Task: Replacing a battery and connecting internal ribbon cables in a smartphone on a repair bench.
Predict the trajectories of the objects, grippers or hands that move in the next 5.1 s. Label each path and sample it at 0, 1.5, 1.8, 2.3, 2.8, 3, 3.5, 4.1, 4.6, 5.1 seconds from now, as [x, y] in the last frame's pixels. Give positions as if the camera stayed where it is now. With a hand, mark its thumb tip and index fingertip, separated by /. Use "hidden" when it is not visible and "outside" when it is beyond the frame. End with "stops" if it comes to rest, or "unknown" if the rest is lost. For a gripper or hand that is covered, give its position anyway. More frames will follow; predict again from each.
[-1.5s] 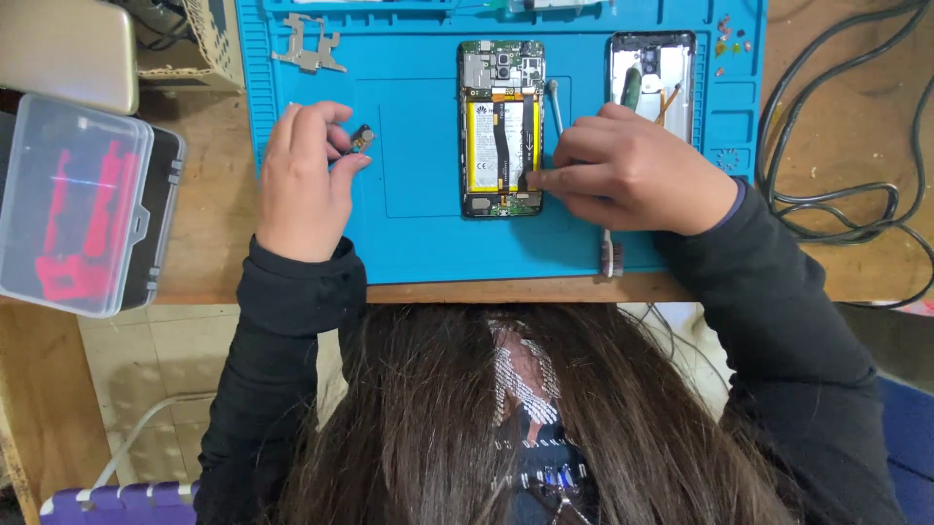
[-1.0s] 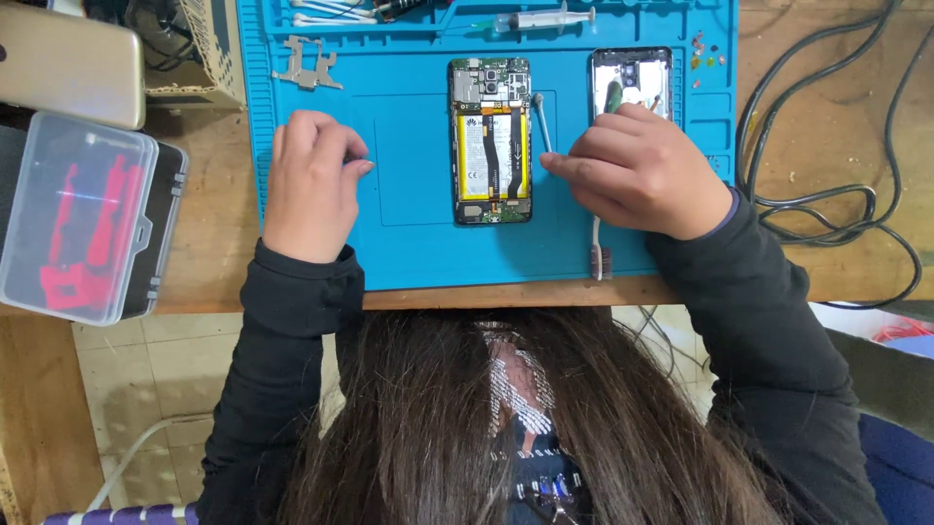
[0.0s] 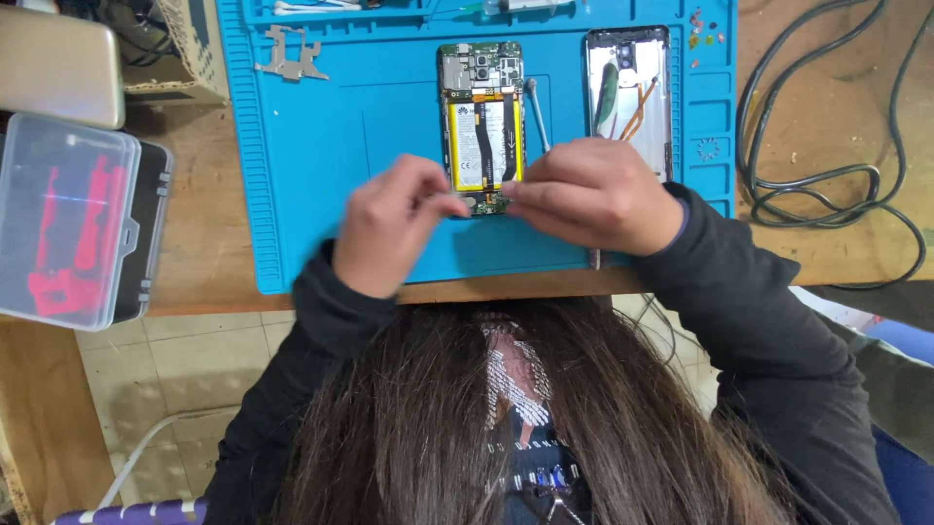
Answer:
left hand: [464, 196]/[444, 193] [470, 203]/[470, 205] [469, 204]/[473, 207] [473, 212]/[481, 215] [494, 229]/[480, 215] [489, 221]/[478, 219] [499, 226]/[487, 220] [483, 211]/[482, 204] [480, 213]/[480, 208] [474, 200]/[473, 207]
right hand: [514, 205]/[507, 195] [530, 199]/[526, 205] [531, 200]/[526, 204] [537, 198]/[528, 204] [534, 199]/[526, 208] [541, 201]/[529, 212] [548, 210]/[529, 219] [525, 211]/[521, 201] [526, 206]/[529, 201] [528, 199]/[525, 197]

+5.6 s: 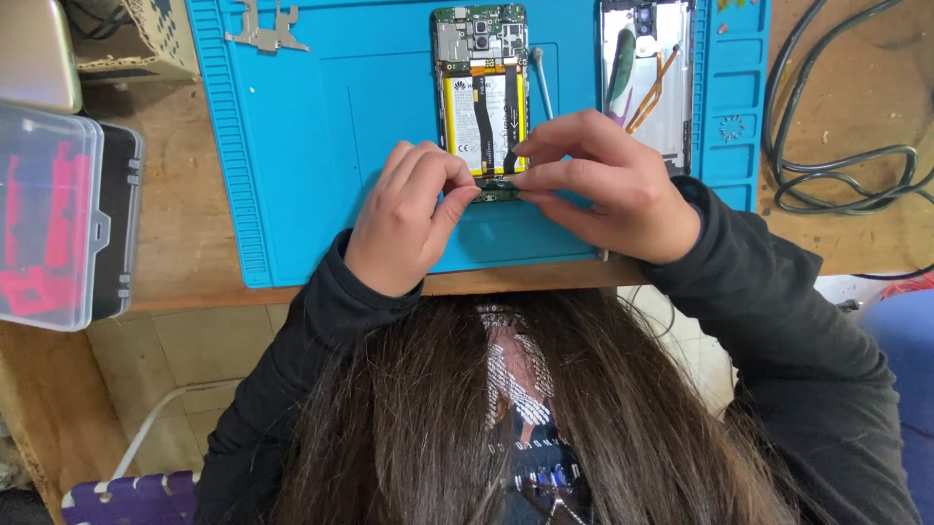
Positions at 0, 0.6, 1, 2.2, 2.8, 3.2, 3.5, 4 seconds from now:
left hand: [473, 186]/[467, 193] [480, 201]/[473, 194] [477, 199]/[472, 201] [466, 198]/[458, 203] [497, 218]/[487, 197] [498, 224]/[482, 210] [489, 217]/[479, 196] [275, 52]/[244, 20]
right hand: [529, 184]/[518, 182] [528, 192]/[526, 195] [523, 195]/[529, 195] [527, 186]/[524, 193] [538, 184]/[523, 194] [568, 188]/[522, 196] [599, 124]/[542, 158] [581, 132]/[554, 142]

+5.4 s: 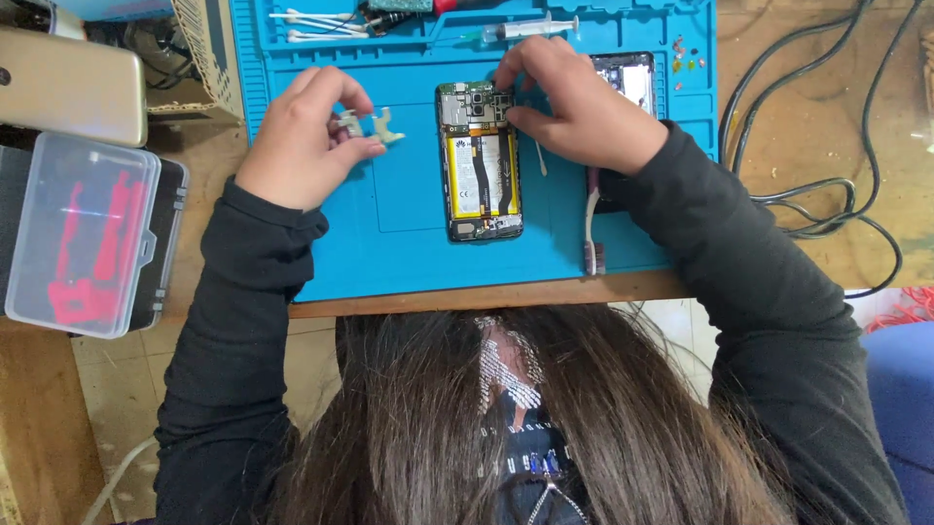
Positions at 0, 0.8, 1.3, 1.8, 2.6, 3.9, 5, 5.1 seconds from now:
large metal motherboard shield: [365, 130] [484, 94] [476, 86] [474, 93] [471, 95] [472, 110] stops
left hand: [378, 146]/[362, 114] [477, 119]/[471, 59] [452, 112]/[454, 76] [452, 118]/[456, 86] [449, 100]/[446, 85] [457, 110]/[443, 85] [485, 224]/[445, 183] [494, 237]/[452, 208]
right hand: [510, 115]/[501, 88] [513, 114]/[515, 105] [508, 113]/[508, 101] [503, 115]/[507, 105] [509, 103]/[499, 89] [498, 126]/[492, 116] [502, 234]/[497, 220] [500, 231]/[496, 221]

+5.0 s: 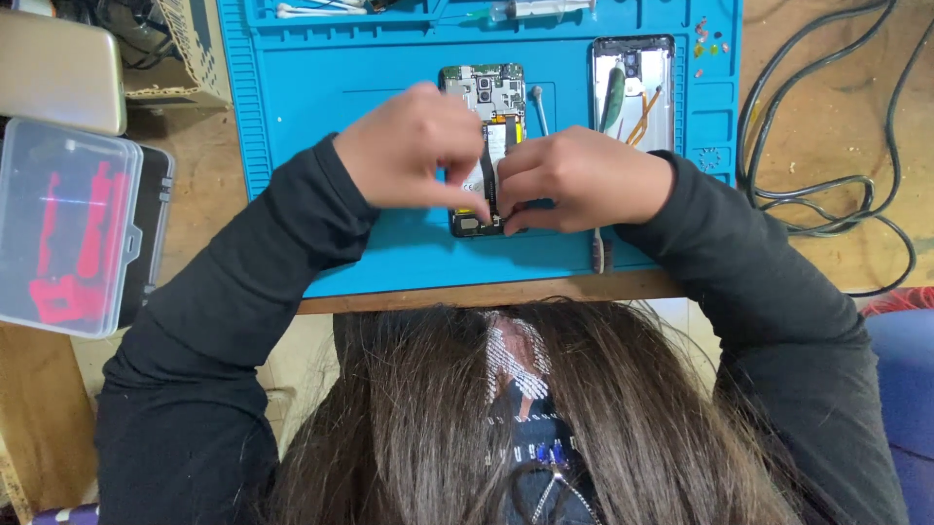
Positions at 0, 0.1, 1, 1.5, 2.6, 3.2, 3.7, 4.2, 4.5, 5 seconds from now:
left hand: [490, 222]/[448, 178] [499, 235]/[455, 204] [501, 236]/[476, 207] [510, 242]/[489, 212] [510, 236]/[486, 212] [508, 243]/[490, 208] [505, 245]/[487, 207] [489, 234]/[482, 205] [488, 238]/[483, 207] [486, 229]/[484, 210]
right hand: [507, 233]/[503, 218] [505, 229]/[501, 219] [548, 243]/[526, 233] [555, 246]/[529, 230] [550, 243]/[538, 235] [549, 239]/[537, 231] [538, 240]/[520, 231] [540, 233]/[515, 228] [538, 234]/[515, 227] [518, 232]/[512, 207]

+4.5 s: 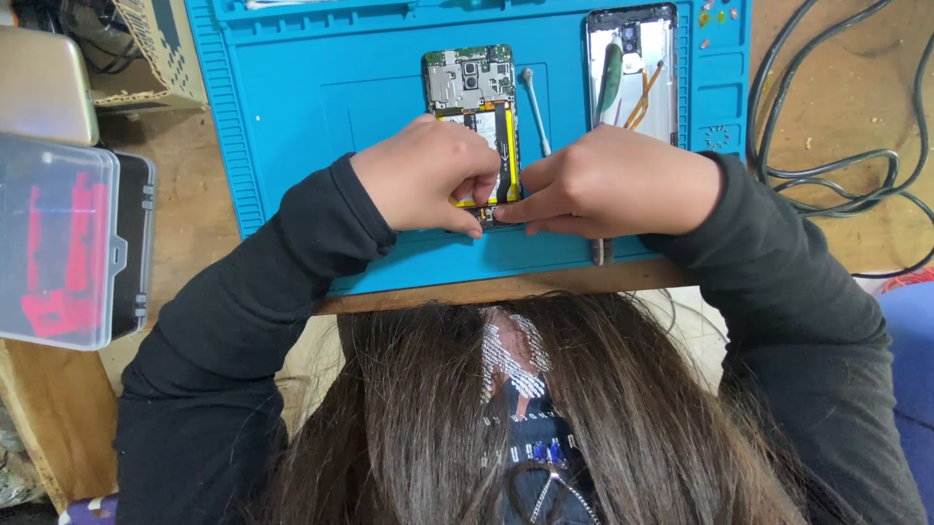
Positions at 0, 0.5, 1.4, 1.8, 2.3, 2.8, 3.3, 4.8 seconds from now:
left hand: [483, 234]/[477, 202] [481, 225]/[478, 205] [475, 230]/[472, 202] [476, 229]/[471, 204] [476, 226]/[471, 202] [479, 226]/[471, 203] [452, 231]/[469, 203] [494, 232]/[478, 199]
right hand: [534, 230]/[510, 224] [513, 228]/[506, 202] [514, 222]/[509, 213] [511, 223]/[512, 220] [509, 223]/[507, 218] [508, 223]/[502, 215] [509, 220]/[504, 211] [528, 175]/[559, 139]

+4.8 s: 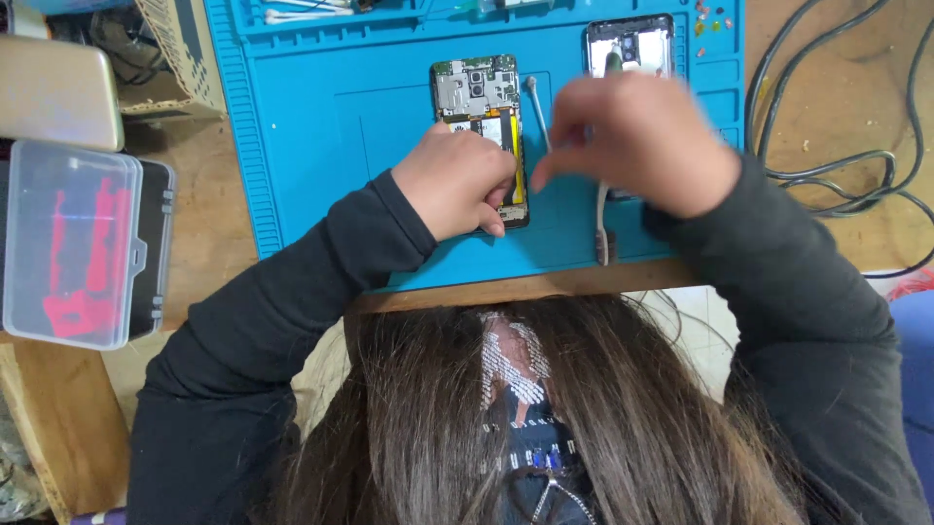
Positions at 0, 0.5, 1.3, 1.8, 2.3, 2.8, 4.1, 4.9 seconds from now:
left hand: [500, 236]/[485, 203] [525, 208]/[514, 211] [510, 238]/[503, 227] [509, 235]/[485, 227] [501, 238]/[509, 219] [516, 261]/[512, 235] [777, 363]/[789, 334] [705, 102]/[687, 123]
right hand: [533, 178]/[562, 143] outside outside outside outside outside outside outside

